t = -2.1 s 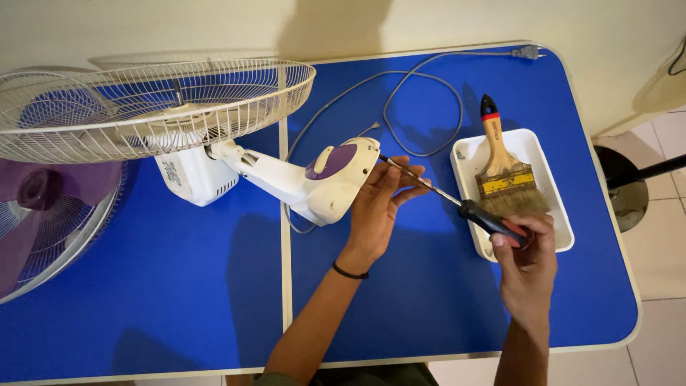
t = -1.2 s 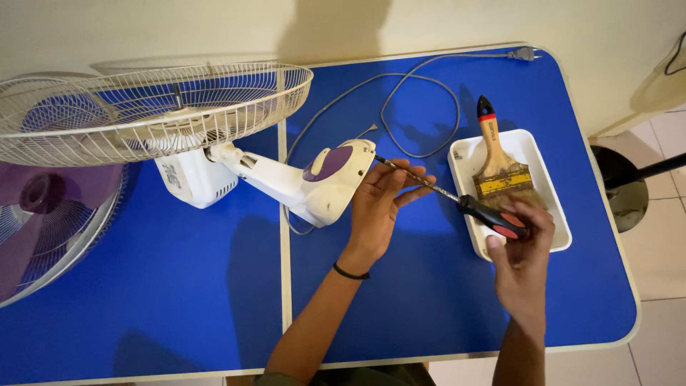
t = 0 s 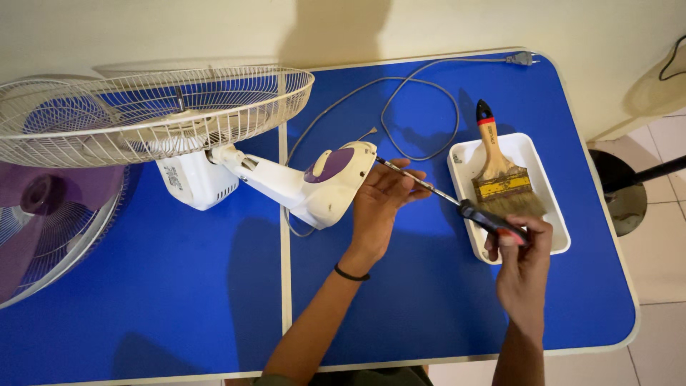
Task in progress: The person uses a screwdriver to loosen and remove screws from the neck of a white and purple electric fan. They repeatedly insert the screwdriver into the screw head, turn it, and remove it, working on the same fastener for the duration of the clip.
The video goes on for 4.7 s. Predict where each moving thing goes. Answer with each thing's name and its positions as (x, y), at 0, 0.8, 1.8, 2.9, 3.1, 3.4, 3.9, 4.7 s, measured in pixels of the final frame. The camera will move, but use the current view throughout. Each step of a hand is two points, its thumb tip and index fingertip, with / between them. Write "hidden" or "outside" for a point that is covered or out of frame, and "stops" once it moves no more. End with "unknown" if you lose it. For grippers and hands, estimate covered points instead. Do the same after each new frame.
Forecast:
left hand: (408, 180)/(410, 171) (421, 186)/(421, 174) stops

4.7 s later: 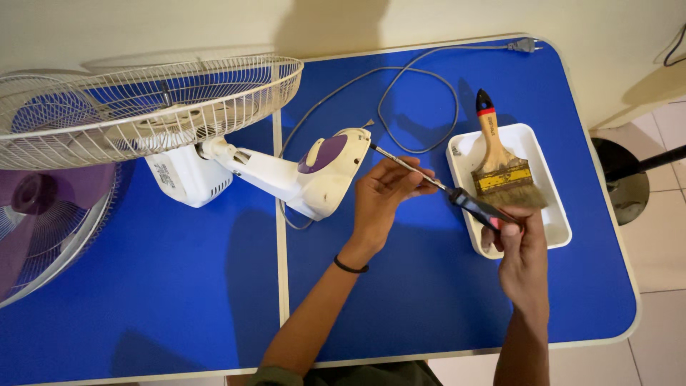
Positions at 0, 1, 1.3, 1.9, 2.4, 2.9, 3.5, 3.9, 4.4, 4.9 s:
left hand: (417, 176)/(420, 163) (415, 175)/(420, 165) (412, 174)/(418, 161) (409, 171)/(410, 157) (407, 166)/(410, 152) (408, 168)/(410, 151) (404, 167)/(408, 152) stops
right hand: (509, 218)/(501, 209) (497, 220)/(501, 207) (504, 216)/(497, 207) (499, 214)/(504, 198) (500, 208)/(499, 196) (506, 204)/(500, 197) (497, 209)/(499, 200) (485, 213)/(500, 200) (477, 217)/(503, 198) (479, 217)/(497, 199)

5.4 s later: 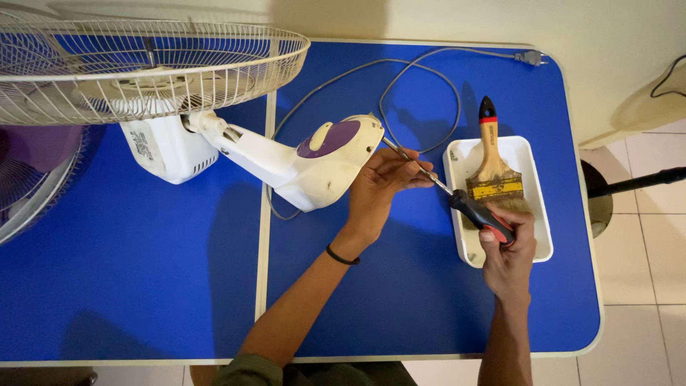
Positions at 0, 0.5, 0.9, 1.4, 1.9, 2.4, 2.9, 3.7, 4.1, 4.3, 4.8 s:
black and red screwdriver: (449, 193) (448, 194) (462, 199) (546, 226) (539, 250) (559, 278) (560, 271) (507, 239) (488, 225) (477, 217) (426, 209)
small metal screw: hidden hidden hidden hidden hidden hidden hidden (477, 230) (454, 216) (441, 211) (391, 205)
left hand: (414, 166)/(417, 157) (414, 169)/(416, 161) (429, 182)/(430, 170) (478, 243)/(478, 227) (480, 256)/(486, 248) (479, 262)/(481, 250) (483, 262)/(481, 251) (473, 244)/(470, 226) (449, 223)/(449, 212) (436, 218)/(437, 206) (385, 209)/(387, 202)
right hand: (483, 225)/(495, 213) (483, 227)/(493, 214) (498, 230)/(517, 217) (641, 228)/(613, 209) (511, 245)/(521, 239) (487, 262)/(492, 254) (484, 257)/(490, 255) (482, 242)/(487, 230) (461, 223)/(468, 213) (448, 221)/(457, 207) (401, 216)/(409, 200)

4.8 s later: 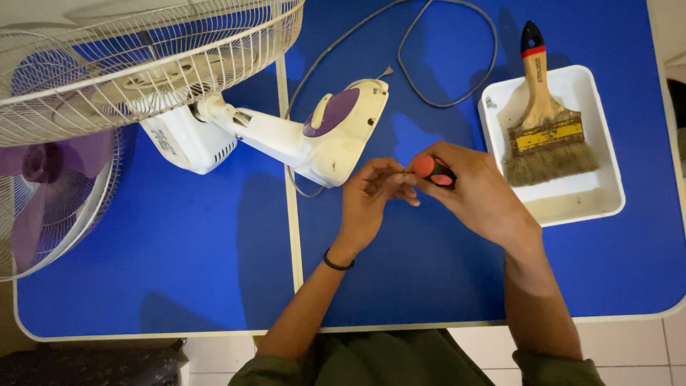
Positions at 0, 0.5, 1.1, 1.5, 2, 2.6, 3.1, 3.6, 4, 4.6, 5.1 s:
black and red screwdriver: (441, 174) (443, 147) (433, 130) (429, 127) (430, 128) (430, 130) (429, 133) (434, 144) (482, 153) (433, 180) (424, 185)
small metal screw: (404, 173) (378, 145) hidden hidden hidden hidden hidden hidden hidden hidden hidden
left hand: (400, 177)/(402, 169) (376, 154)/(386, 148) (368, 154)/(372, 145) (366, 153)/(370, 145) (365, 154)/(369, 147) (366, 152)/(369, 145) (367, 152)/(370, 144) (377, 149)/(383, 142) (398, 156)/(423, 155) (375, 149)/(383, 140) (369, 150)/(377, 139)
right hand: (413, 184)/(421, 165) (395, 159)/(397, 136) (385, 146)/(386, 133) (382, 144)/(382, 126) (385, 141)/(381, 124) (388, 142)/(386, 132) (389, 143)/(385, 131) (399, 124)/(415, 124) (571, 164)/(543, 147) (458, 210)/(470, 191) (440, 212)/(444, 190)

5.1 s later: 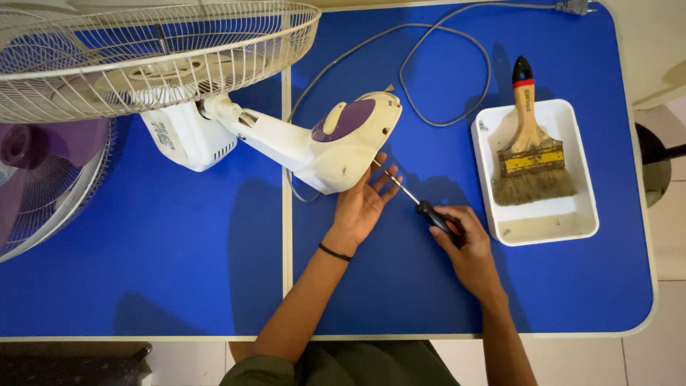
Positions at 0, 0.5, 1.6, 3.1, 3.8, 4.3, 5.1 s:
black and red screwdriver: (418, 203) (415, 202) (426, 193) stops
right hand: (431, 230)/(437, 209) (429, 230)/(435, 210) (443, 219)/(457, 197) (466, 210)/(480, 193) (469, 212)/(472, 198) (466, 216)/(478, 201) (469, 211)/(468, 203)

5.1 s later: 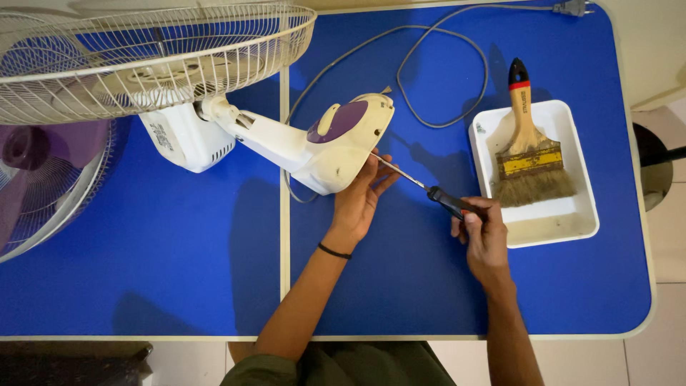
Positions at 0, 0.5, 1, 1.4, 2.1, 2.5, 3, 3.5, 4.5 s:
left hand: (372, 160)/(377, 152) (372, 163)/(380, 153) (376, 162)/(384, 152) (381, 164)/(389, 155) (380, 163)/(387, 155) (380, 163)/(385, 159) (381, 162)/(386, 159) (383, 163)/(387, 156) (387, 163)/(394, 157)
right hand: (468, 211)/(467, 203) (449, 217)/(466, 208) (472, 210)/(474, 193) (455, 215)/(473, 201) (462, 213)/(474, 201) (459, 216)/(472, 199) (462, 212)/(466, 201) (462, 213)/(474, 197) (457, 215)/(474, 197)

